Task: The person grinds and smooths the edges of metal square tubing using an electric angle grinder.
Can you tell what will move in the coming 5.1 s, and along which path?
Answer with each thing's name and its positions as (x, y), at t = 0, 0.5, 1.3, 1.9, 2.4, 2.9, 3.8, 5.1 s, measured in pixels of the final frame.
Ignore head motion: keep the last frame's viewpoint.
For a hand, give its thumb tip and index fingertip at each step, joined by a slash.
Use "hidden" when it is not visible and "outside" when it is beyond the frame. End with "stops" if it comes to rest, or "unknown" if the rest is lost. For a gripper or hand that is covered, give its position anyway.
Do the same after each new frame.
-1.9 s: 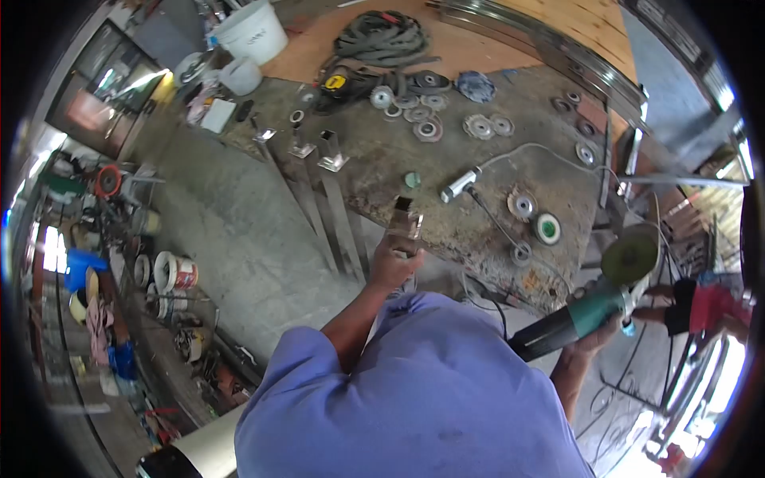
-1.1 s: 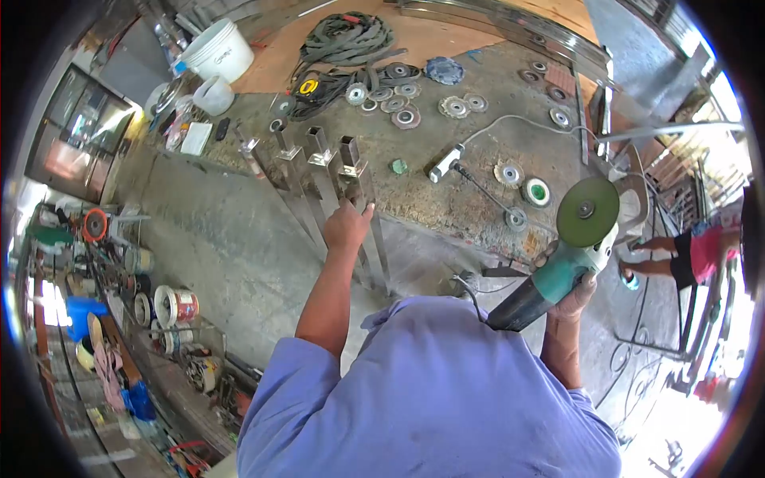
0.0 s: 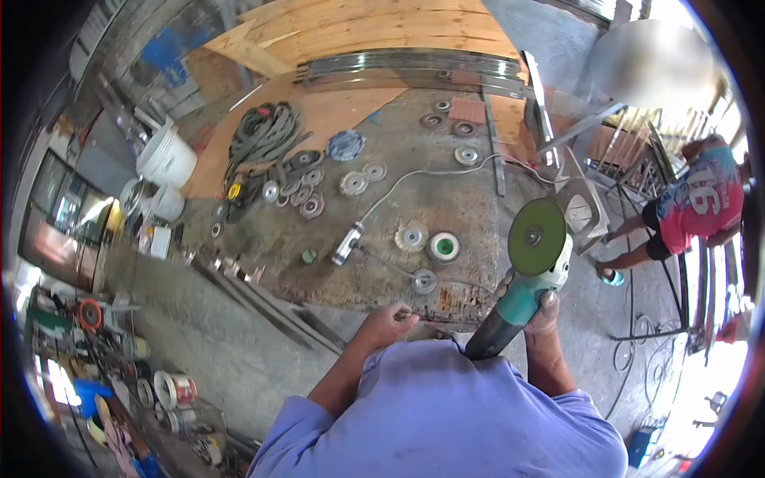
teal angle grinder with green disc: (524, 294) (548, 295) (671, 304) (668, 244) (628, 151) (623, 142) (651, 222) (589, 323)
square steel tube with bracket: hidden hidden hidden hidden (453, 57) (449, 54) (497, 170) (355, 344)
left hand: (415, 320)/(408, 313) (433, 283)/(430, 281) (491, 278)/(477, 267) (502, 110)/(489, 116) (466, 43)/(452, 61) (460, 42)/(455, 58) (489, 140)/(437, 118) (391, 357)/(382, 365)
right hand: (549, 297)/(517, 266) (560, 296)/(546, 276) (686, 310)/(668, 283) (683, 249)/(664, 232) (640, 147)/(626, 147) (630, 134)/(616, 137) (667, 218)/(643, 210) (606, 328)/(582, 295)

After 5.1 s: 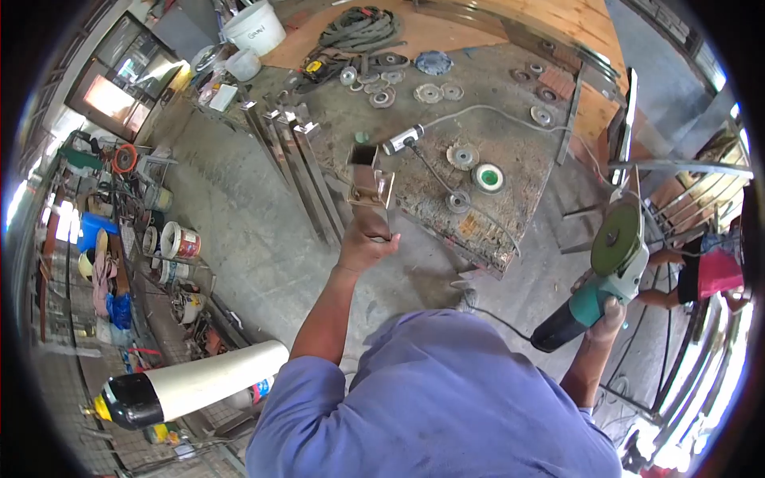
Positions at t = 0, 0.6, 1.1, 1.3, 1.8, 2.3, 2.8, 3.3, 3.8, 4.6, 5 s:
teal angle grinder with green disc: (598, 293) (495, 291) (393, 223) (387, 206) (381, 195) (372, 187) (376, 188) (376, 185) stops
square steel tube with bracket: (371, 209) (392, 205) (418, 208) (420, 206) (417, 215) stops
left hand: (398, 238)/(385, 242) (389, 225)/(400, 204) stops
right hand: (613, 303)/(600, 264) (473, 290)/(533, 271) (368, 251)/(426, 208) (363, 237)/(417, 192) (353, 219)/(412, 186) (347, 210)/(402, 175) (348, 211)/(406, 176) (349, 210)/(403, 172) (345, 207)/(400, 174) stops

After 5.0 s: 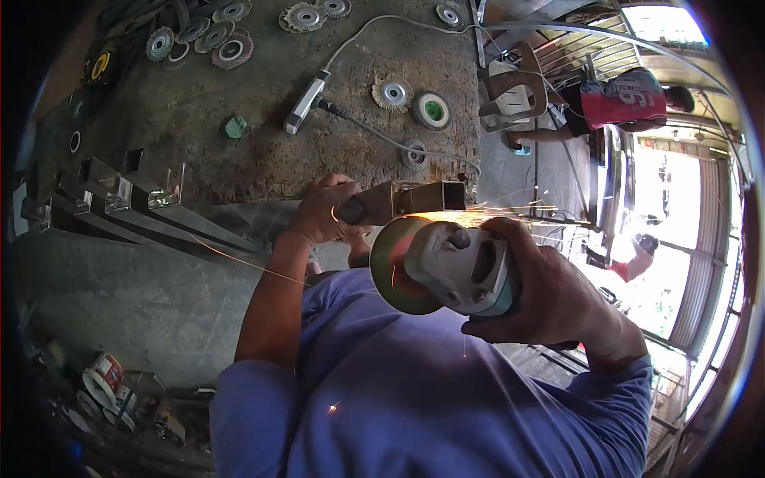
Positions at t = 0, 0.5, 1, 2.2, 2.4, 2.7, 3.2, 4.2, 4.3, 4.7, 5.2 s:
teal angle grinder with green disc: (457, 266) (462, 267) (458, 268) (471, 265) (469, 265) (491, 260) (490, 243) (493, 236) (499, 245) (502, 241) (500, 232)
square steel tube with bracket: (399, 201) (395, 201) (393, 200) (391, 204) (389, 203) (390, 204) (390, 206) (391, 196) (391, 194) (389, 182) (391, 183)
right hand: (475, 336)/(486, 227) (479, 332)/(494, 227) (477, 331)/(490, 226) (489, 329)/(498, 228) (488, 331)/(497, 229) (512, 322)/(516, 224) (521, 293)/(511, 204) (528, 288)/(512, 195) (532, 296)/(518, 204) (526, 294)/(524, 209) (531, 282)/(520, 188)

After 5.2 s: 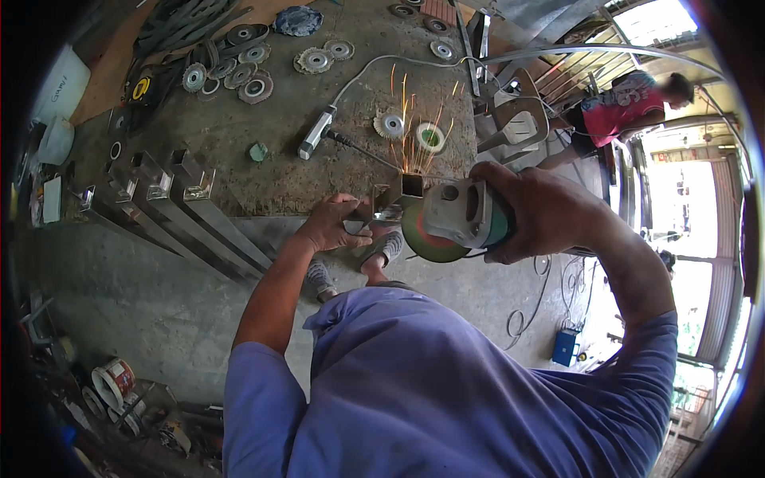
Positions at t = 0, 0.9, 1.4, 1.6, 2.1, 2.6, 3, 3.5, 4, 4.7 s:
teal angle grinder with green disc: (464, 216) (471, 242) (447, 245) (446, 247) (458, 255) (515, 283) (491, 280) (471, 258) (464, 255) (460, 252)
square steel tube with bracket: (390, 201) (390, 199) (392, 197) (393, 197) (394, 197) (389, 212) (403, 205) (407, 211) (409, 214) (412, 216)
left hand: (365, 245)/(364, 204) (366, 246)/(365, 203) (367, 244)/(364, 201) (366, 245)/(366, 202) (368, 244)/(366, 203) (390, 246)/(375, 198) (398, 245)/(386, 212) (392, 245)/(380, 210) stops
right hand: (499, 261)/(479, 177) (504, 287)/(491, 206) (473, 297)/(472, 212) (471, 299)/(467, 212) (483, 303)/(480, 221) (499, 307)/(525, 256) (492, 328)/(516, 255) (484, 306)/(500, 230) (478, 308)/(492, 225) (476, 308)/(485, 224)

